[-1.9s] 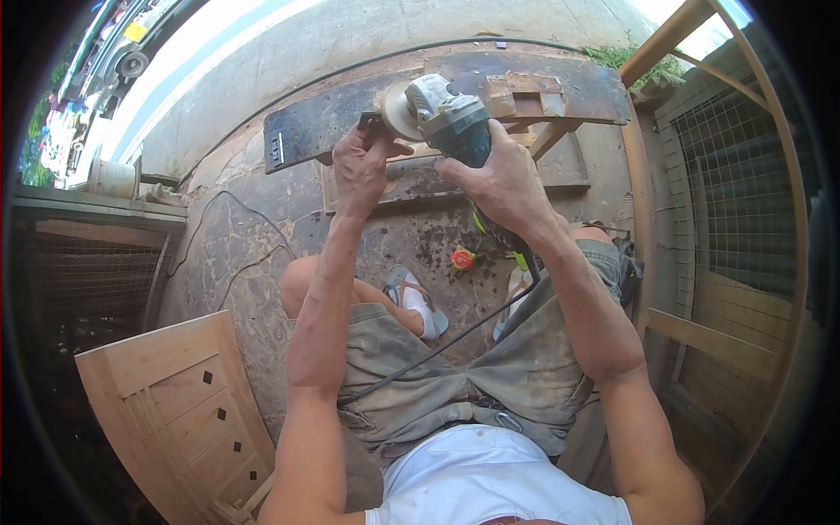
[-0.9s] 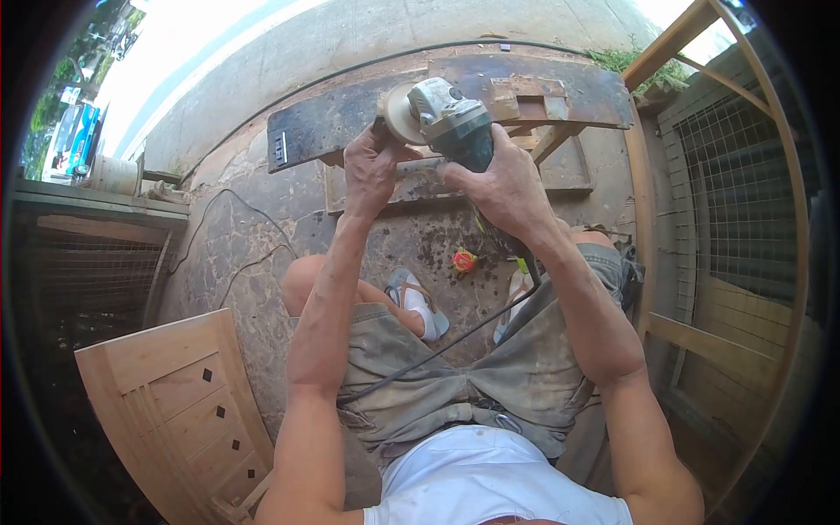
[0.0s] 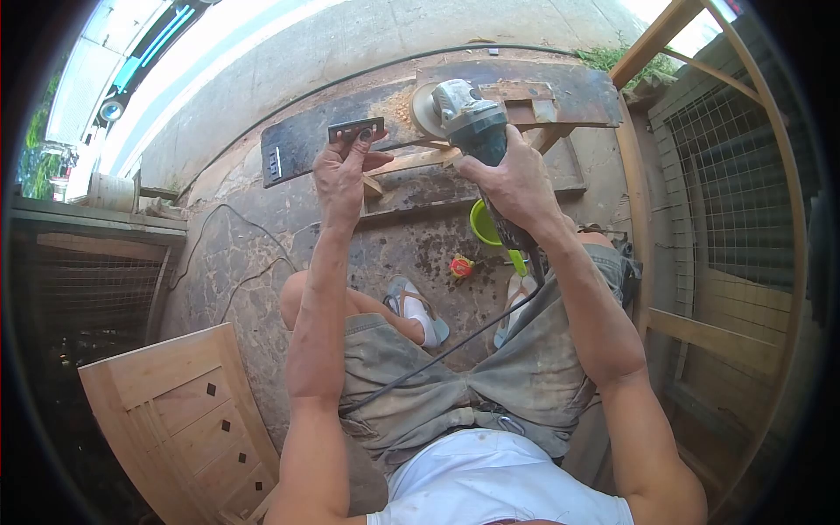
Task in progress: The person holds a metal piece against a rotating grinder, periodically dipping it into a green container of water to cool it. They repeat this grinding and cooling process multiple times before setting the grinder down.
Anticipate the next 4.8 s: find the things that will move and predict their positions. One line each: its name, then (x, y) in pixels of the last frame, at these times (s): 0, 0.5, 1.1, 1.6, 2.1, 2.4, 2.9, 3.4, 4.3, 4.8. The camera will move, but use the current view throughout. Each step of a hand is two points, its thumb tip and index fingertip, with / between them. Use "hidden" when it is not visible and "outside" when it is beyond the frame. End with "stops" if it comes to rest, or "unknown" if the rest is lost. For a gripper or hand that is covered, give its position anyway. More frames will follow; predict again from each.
angle grinder: (480, 139) (465, 143) (461, 144) (455, 145) (455, 145) (466, 145) (531, 127) (581, 134) (567, 116) (560, 120)
small metal planer blade: (357, 131) (367, 132) (371, 133) (374, 137) (375, 139) (374, 135) (367, 137) (448, 186) (397, 160) (360, 144)
left hand: (368, 132)/(373, 126) (382, 134)/(385, 126) (389, 137)/(395, 132) (396, 139)/(403, 131) (397, 140)/(405, 134) (391, 140)/(394, 133) (371, 143)/(375, 124) (453, 188)/(456, 191) (503, 218)/(499, 221) (362, 152)/(370, 147)
right hand: (464, 162)/(492, 141) (449, 171)/(474, 148) (447, 173)/(473, 150) (442, 177)/(464, 152) (439, 176)/(466, 149) (452, 173)/(479, 149) (507, 135)/(519, 126) (561, 136)/(566, 130) (546, 119)/(553, 114) (536, 123)/(539, 116)

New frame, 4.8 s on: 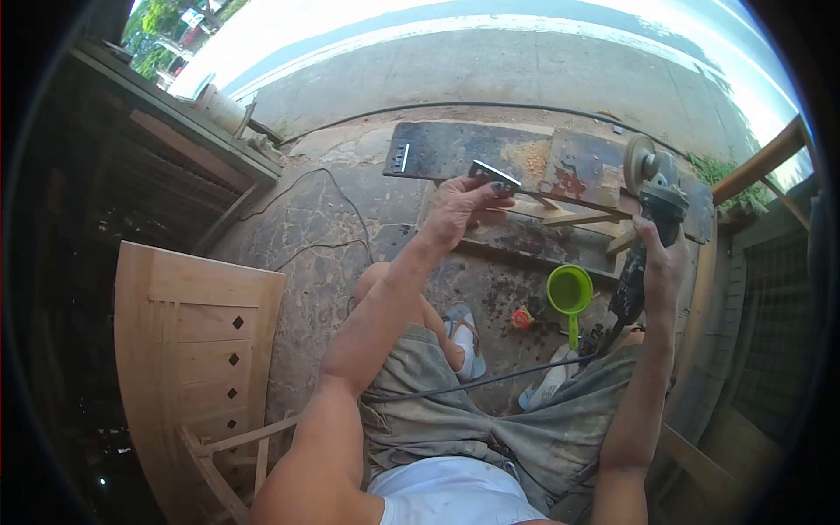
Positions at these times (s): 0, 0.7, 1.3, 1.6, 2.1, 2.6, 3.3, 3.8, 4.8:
angle grinder: (660, 223) (607, 218) (589, 220) (586, 218) (586, 220) (587, 221) (588, 221) (600, 223) (587, 223)
small metal planer blade: (495, 177) (491, 165) (509, 169) (509, 171) (513, 170) (511, 171) (515, 172) (507, 166) (515, 176)
left hand: (495, 185)/(501, 184) (502, 170)/(505, 164) (523, 177)/(525, 171) (527, 181)/(528, 172) (531, 182)/(533, 174) (527, 181)/(532, 171) (528, 183)/(535, 174) (516, 173)/(520, 165) (534, 185)/(541, 179)
right hand: (642, 219)/(645, 214) (586, 229)/(604, 218) (569, 237)/(593, 223) (567, 238)/(591, 224) (568, 239)/(591, 223) (566, 241)/(586, 225) (566, 239)/(586, 225) (578, 238)/(598, 229) (566, 244)/(587, 228)

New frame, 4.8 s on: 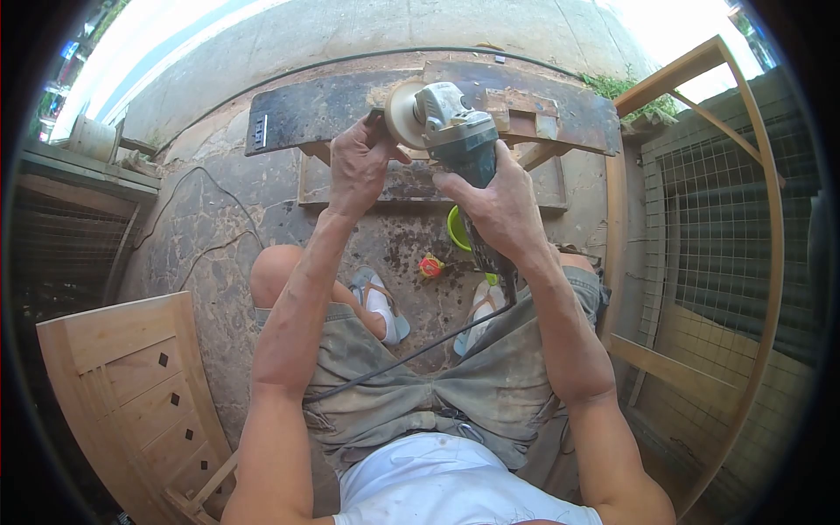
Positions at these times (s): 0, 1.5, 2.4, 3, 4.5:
angle grinder: (467, 152) (470, 151) (488, 148) (478, 148) (476, 146)
left hand: (399, 124)/(406, 116) (405, 128)/(414, 119) (385, 115)/(385, 109) (399, 120)/(398, 113) (404, 125)/(412, 119)
right hand: (446, 179)/(469, 158) (448, 178)/(470, 157) (469, 170)/(493, 153) (463, 174)/(487, 153) (460, 173)/(486, 152)

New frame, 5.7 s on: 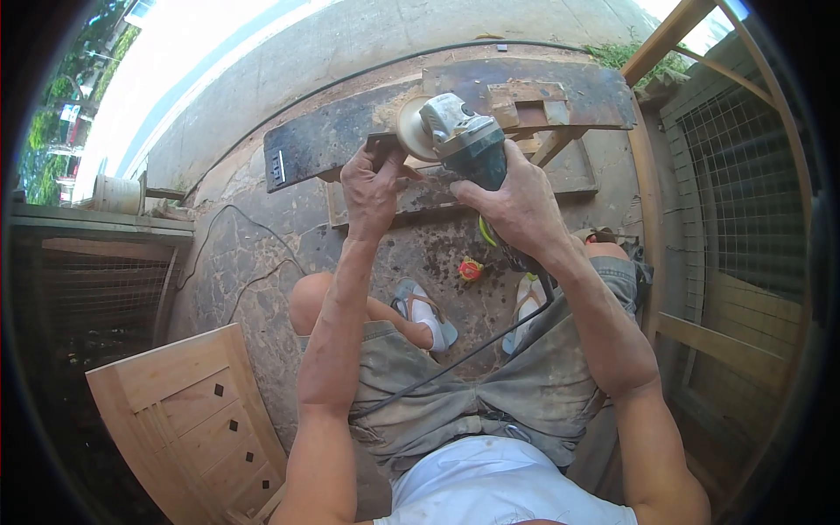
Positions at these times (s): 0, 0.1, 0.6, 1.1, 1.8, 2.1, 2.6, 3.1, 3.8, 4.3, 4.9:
angle grinder: (476, 156) (480, 156) (522, 140) (533, 134) (562, 129) (593, 136) (585, 128) (574, 123) (510, 140) (498, 144) (480, 154)
small metal planer blade: (383, 143) (381, 141) (358, 137) (364, 140) (447, 198) (449, 197) (453, 196) (457, 195) (340, 143) (364, 134) (374, 136)
left hand: (403, 145)/(405, 139) (401, 144)/(401, 137) (361, 145)/(365, 122) (371, 143)/(374, 126) (454, 200)/(450, 209) (497, 219)/(488, 218) (508, 229)/(507, 233) (467, 195)/(468, 196) (349, 147)/(360, 133) (375, 137)/(380, 127) (390, 137)/(393, 129)
right hand: (463, 187)/(488, 159) (467, 185)/(492, 159) (499, 157)/(518, 141) (510, 153)/(526, 138) (540, 146)/(556, 125) (572, 139)/(577, 130) (565, 132)/(573, 128) (551, 129)/(557, 119) (482, 168)/(503, 145) (477, 174)/(500, 149) (464, 185)/(490, 157)

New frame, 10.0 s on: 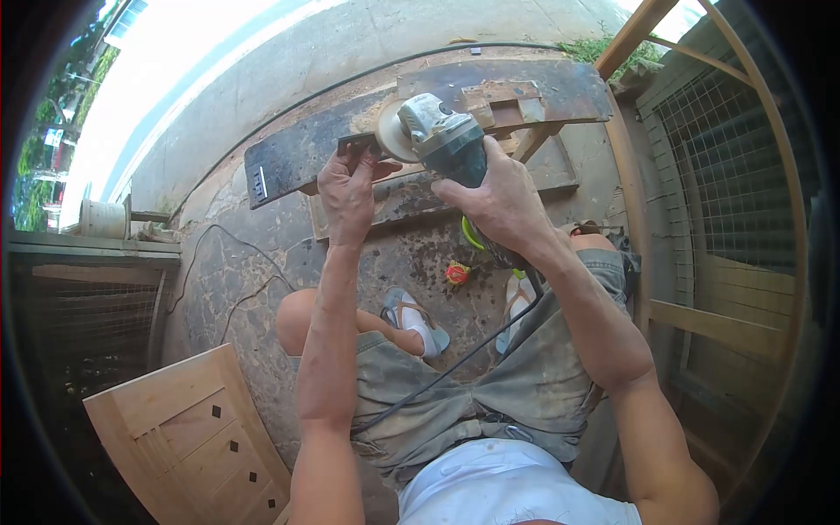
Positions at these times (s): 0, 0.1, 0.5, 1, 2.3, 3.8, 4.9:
angle grinder: (457, 155) (455, 154) (454, 153) (457, 155) (450, 157) (521, 129) (576, 128)
left hand: (376, 145)/(378, 135) (376, 145)/(379, 136) (376, 145)/(382, 137) (373, 147)/(380, 136) (386, 151)/(392, 132) (365, 154)/(370, 134) (486, 227)/(486, 231)
right hand: (444, 185)/(469, 159) (444, 187)/(468, 159) (441, 186)/(467, 157) (442, 185)/(466, 158) (436, 190)/(457, 158) (498, 146)/(510, 132) (557, 123)/(564, 128)

